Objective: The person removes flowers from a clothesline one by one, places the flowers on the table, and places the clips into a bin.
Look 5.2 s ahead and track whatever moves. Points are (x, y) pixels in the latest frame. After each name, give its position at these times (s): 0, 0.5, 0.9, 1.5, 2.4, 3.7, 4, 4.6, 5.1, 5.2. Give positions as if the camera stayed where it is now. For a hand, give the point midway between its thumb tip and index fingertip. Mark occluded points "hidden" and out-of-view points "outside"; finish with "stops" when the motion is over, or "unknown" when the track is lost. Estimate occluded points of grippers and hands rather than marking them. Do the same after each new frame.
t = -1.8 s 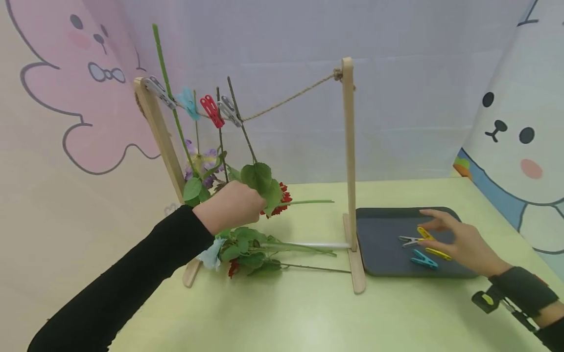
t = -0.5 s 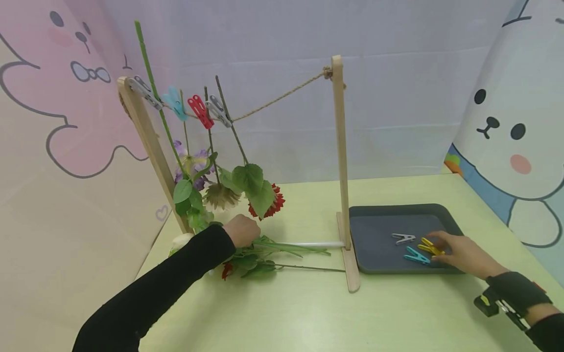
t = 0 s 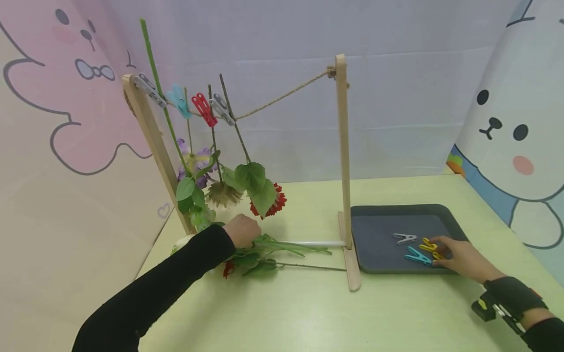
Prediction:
yellow clothespin: (437, 256) (440, 266) (440, 267) (441, 268) hidden hidden hidden hidden hidden hidden
left hand: (247, 242) (248, 244) (248, 244) (247, 244) (243, 235) (242, 154) (246, 152) (246, 151) (251, 156) (252, 158)
right hand: (430, 255) (428, 253) (427, 251) (422, 249) (376, 207) (218, 76) (213, 82) (214, 83) (217, 79) (217, 77)

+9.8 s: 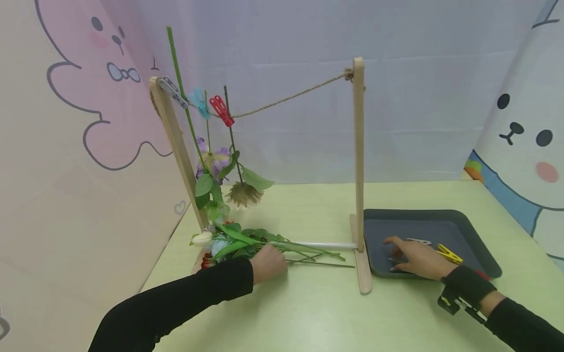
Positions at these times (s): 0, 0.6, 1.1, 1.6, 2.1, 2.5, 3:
large red flower with leaves: (263, 267) (263, 266) (264, 267) (262, 266) (246, 269) stops
left hand: (274, 264) (275, 262) (275, 265) (269, 269) (256, 216) (229, 156) unknown
right hand: (387, 257) (386, 256) (384, 255) (365, 243) (302, 208) (232, 96) unknown

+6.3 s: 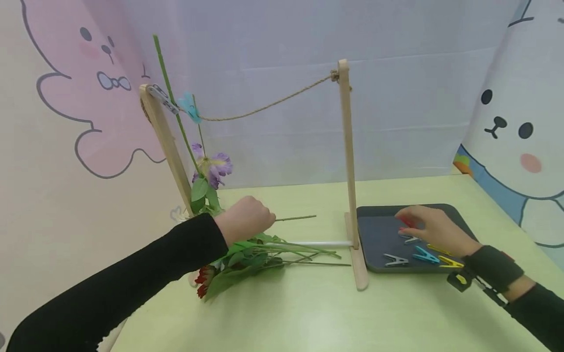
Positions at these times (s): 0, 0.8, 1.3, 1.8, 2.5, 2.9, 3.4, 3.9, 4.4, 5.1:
beige flower with dark stem: (260, 221) (266, 241) (269, 243) (269, 242) (270, 244) (270, 244) (268, 248) (257, 263) (271, 294) (271, 294)
red clothespin: (408, 222) (410, 239) (411, 243) (409, 244) (406, 243) (406, 242) hidden hidden hidden (406, 251)
left hand: (259, 223) (265, 239) (266, 242) (267, 244) (276, 246) (275, 244) (263, 250) (253, 259) (250, 268) (235, 180)
right hand: (398, 227) (402, 247) (402, 251) (401, 252) (397, 250) (396, 245) (388, 239) (375, 240) (368, 243) (280, 172)

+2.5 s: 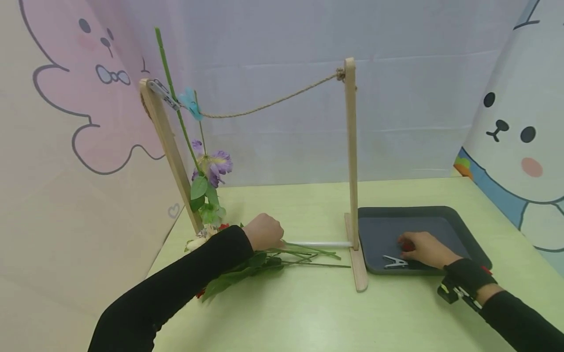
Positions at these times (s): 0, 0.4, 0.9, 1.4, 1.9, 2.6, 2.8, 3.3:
beige flower with dark stem: (271, 244) (270, 245) (268, 248) (257, 263) (271, 295) stops
left hand: (275, 246) (274, 244) (263, 250) (252, 259) (249, 267) (236, 178) (219, 162) unknown
right hand: (397, 252) (396, 247) (389, 240) (375, 242) (369, 245) (282, 171) (239, 128) unknown

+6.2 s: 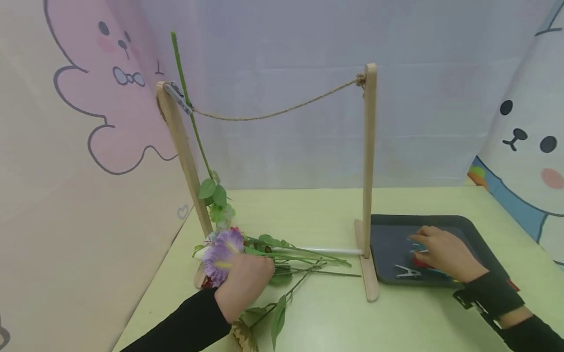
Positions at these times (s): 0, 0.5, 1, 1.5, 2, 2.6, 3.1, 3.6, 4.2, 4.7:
purple iris flower: (232, 255) (252, 258) (250, 259) (252, 263) (251, 266) (251, 266) (250, 265) (248, 293) (250, 274) (250, 274)
light blue clothespin: (417, 244) (444, 248) (459, 248) (452, 237) (453, 241) (450, 243) (453, 245) (457, 249) stops
left hand: (259, 267) (276, 268) (277, 270) (287, 277) (289, 285) (288, 283) (282, 284) (273, 267) (204, 170) unknown
right hand: (411, 249) (436, 252) (451, 252) (446, 242) (452, 244) (445, 243) (422, 234) (345, 217) (276, 159) unknown

